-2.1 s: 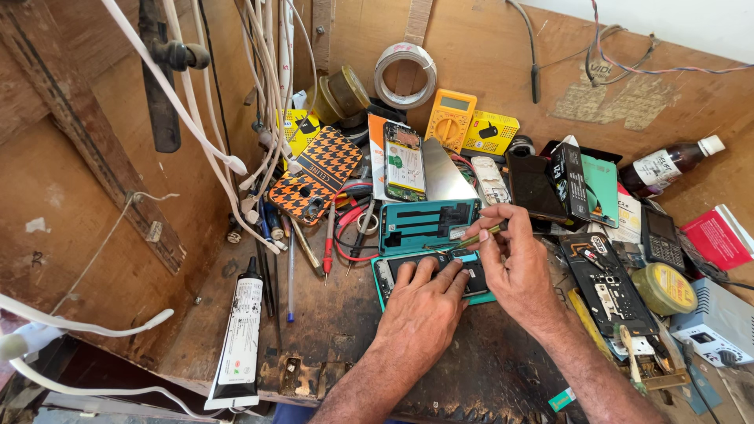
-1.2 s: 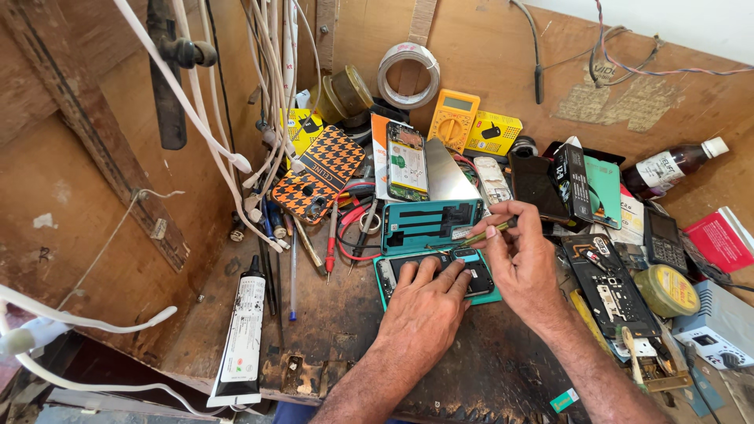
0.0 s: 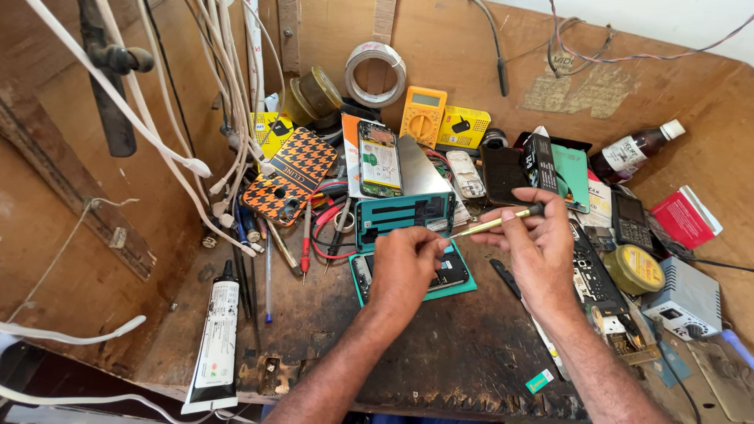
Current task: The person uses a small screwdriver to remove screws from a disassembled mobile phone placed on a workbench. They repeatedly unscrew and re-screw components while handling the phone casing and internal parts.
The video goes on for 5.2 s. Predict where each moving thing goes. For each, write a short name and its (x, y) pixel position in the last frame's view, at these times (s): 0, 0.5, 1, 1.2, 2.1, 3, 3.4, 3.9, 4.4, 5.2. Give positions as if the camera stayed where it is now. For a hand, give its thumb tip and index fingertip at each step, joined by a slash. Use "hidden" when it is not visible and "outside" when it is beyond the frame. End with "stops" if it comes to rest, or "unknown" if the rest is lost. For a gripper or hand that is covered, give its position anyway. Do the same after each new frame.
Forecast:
small brass screwdriver with black cap: (491, 224) (492, 222) (490, 218) (483, 221) (480, 225) (480, 216) (454, 216) (450, 215) (449, 216) (461, 221)
left hand: (441, 242)/(440, 245) (429, 229)/(435, 231) (423, 219)/(435, 235) (428, 220)/(437, 243) (426, 222)/(434, 246) (404, 224)/(412, 234) (425, 301)/(437, 264) stops
right hand: (509, 211)/(516, 194) (509, 211)/(522, 192) (508, 210)/(523, 190) (500, 213)/(514, 193) (492, 219)/(506, 200) (492, 206)/(511, 182) (454, 201)/(471, 177) (450, 199)/(468, 176) (447, 200)/(465, 176) (465, 203)/(481, 194)

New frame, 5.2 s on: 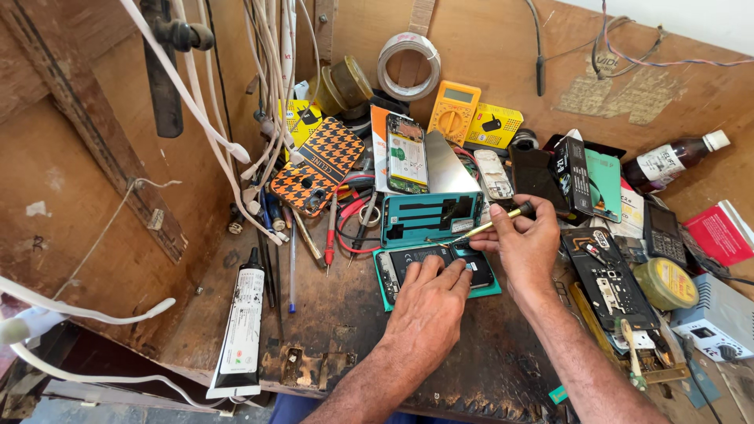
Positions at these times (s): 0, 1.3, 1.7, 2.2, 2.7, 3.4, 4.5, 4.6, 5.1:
small brass screwdriver with black cap: (490, 225) (491, 226) (490, 226) (485, 224) (481, 225) (477, 224) (476, 217) (477, 219) (482, 215)
right hand: (497, 206)/(513, 199) (494, 210)/(517, 197) (494, 211)/(519, 195) (487, 212)/(509, 192) (481, 216)/(501, 192) (478, 217)/(491, 191) (472, 217)/(490, 206) (472, 215)/(496, 207) (470, 225)/(491, 213)

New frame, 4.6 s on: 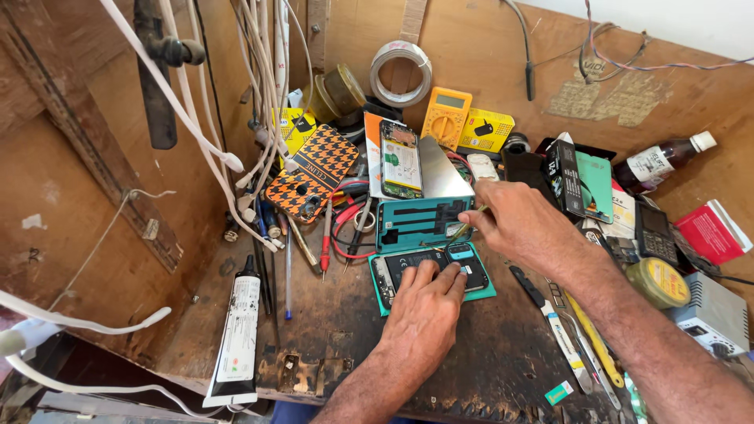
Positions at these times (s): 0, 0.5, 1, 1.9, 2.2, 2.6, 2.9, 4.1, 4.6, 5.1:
small brass screwdriver with black cap: (468, 224) (473, 220) (471, 221) (470, 223) (467, 223) (469, 221) (480, 216) (512, 243) (502, 280) (514, 282)
right hand: (463, 221)/(487, 212) (461, 230)/(482, 218) (466, 230)/(481, 219) (460, 233)/(476, 224) (455, 231)/(467, 224) (457, 226)/(467, 211) (483, 204)/(491, 185) (489, 244)/(497, 242) (481, 280)/(494, 278) (493, 282)/(499, 282)

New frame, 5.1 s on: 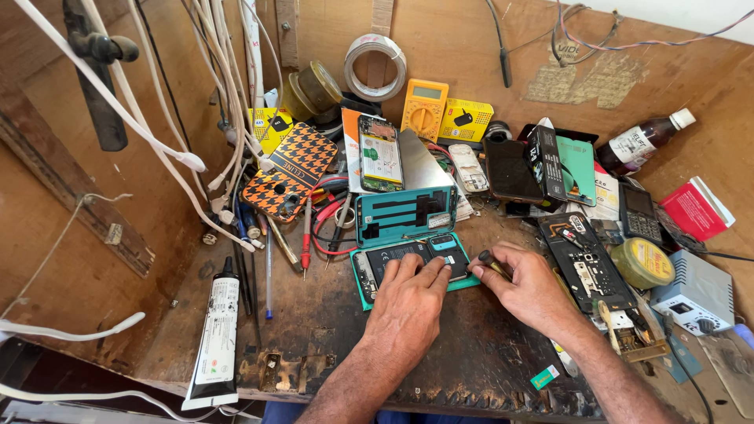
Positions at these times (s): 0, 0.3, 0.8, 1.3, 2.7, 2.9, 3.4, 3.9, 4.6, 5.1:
small brass screwdriver with black cap: (497, 269) (495, 268) (496, 264) (490, 269) (494, 263) (511, 246) (513, 246) (504, 254) (501, 254) (494, 246)
left hand: (426, 297)/(442, 265) (426, 300)/(443, 265) (426, 300)/(442, 266) (428, 299)/(442, 267) (427, 298)/(443, 266) (427, 302)/(450, 270) (432, 305)/(451, 270) (431, 306)/(451, 271) (431, 306)/(451, 270) (429, 312)/(450, 271)
right hand: (476, 270)/(483, 269) (469, 278)/(478, 269) (471, 265)/(484, 268) (466, 272)/(476, 268) (467, 270)/(479, 266) (489, 250)/(488, 247) (511, 244)/(519, 226) (503, 254)/(518, 227) (498, 254)/(513, 228) (486, 248)/(501, 238)

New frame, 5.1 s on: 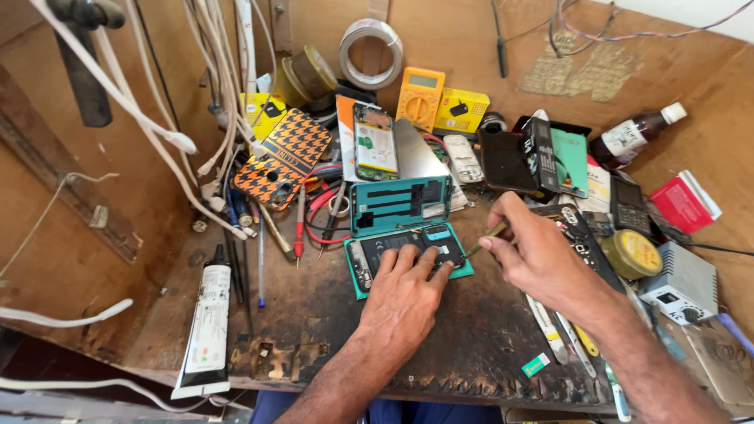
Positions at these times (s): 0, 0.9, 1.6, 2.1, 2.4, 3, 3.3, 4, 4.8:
small brass screwdriver with black cap: (489, 237) (493, 239) (495, 238) (490, 234) (495, 237) (491, 233) (493, 231) (512, 214) (527, 228)
left hand: (424, 303)/(445, 261) (424, 295)/(445, 260) (424, 298)/(445, 262) (416, 263)/(414, 227) (432, 274)/(410, 230) (432, 277)/(409, 234) stops
right hand: (482, 239)/(496, 228) (479, 251)/(497, 236) (482, 250)/(499, 234) (482, 250)/(492, 231) (478, 250)/(498, 236) (474, 251)/(481, 235) (468, 246)/(478, 233) (512, 203)/(514, 189) (509, 234)/(514, 231)

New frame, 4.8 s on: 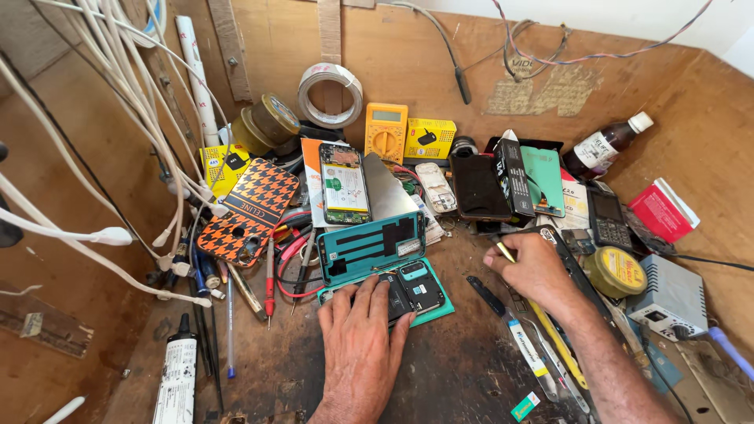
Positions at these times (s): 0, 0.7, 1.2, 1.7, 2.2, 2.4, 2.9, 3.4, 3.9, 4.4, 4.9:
small brass screwdriver with black cap: (505, 252) (525, 257) (505, 264) (501, 264) (453, 260) (453, 260) (448, 260) (451, 260) (474, 235) (458, 244) (451, 249)
left hand: (409, 319)/(381, 282) (409, 320)/(382, 282) (407, 318)/(383, 283) (406, 317)/(383, 282) (406, 317)/(383, 283) (405, 318)/(384, 283) (405, 317)/(384, 282) (406, 317)/(385, 283) (406, 317)/(388, 282) (400, 332)/(414, 293) (398, 332)/(414, 295)
right hand: (487, 260)/(493, 256) (505, 270)/(510, 266) (482, 276)/(498, 276) (483, 275)/(505, 281) (438, 264)/(441, 267) (435, 261)/(437, 269) (431, 260)/(433, 266) (430, 260)/(429, 266) (458, 234)/(449, 234) (458, 237)/(473, 209) (451, 244)/(463, 219)

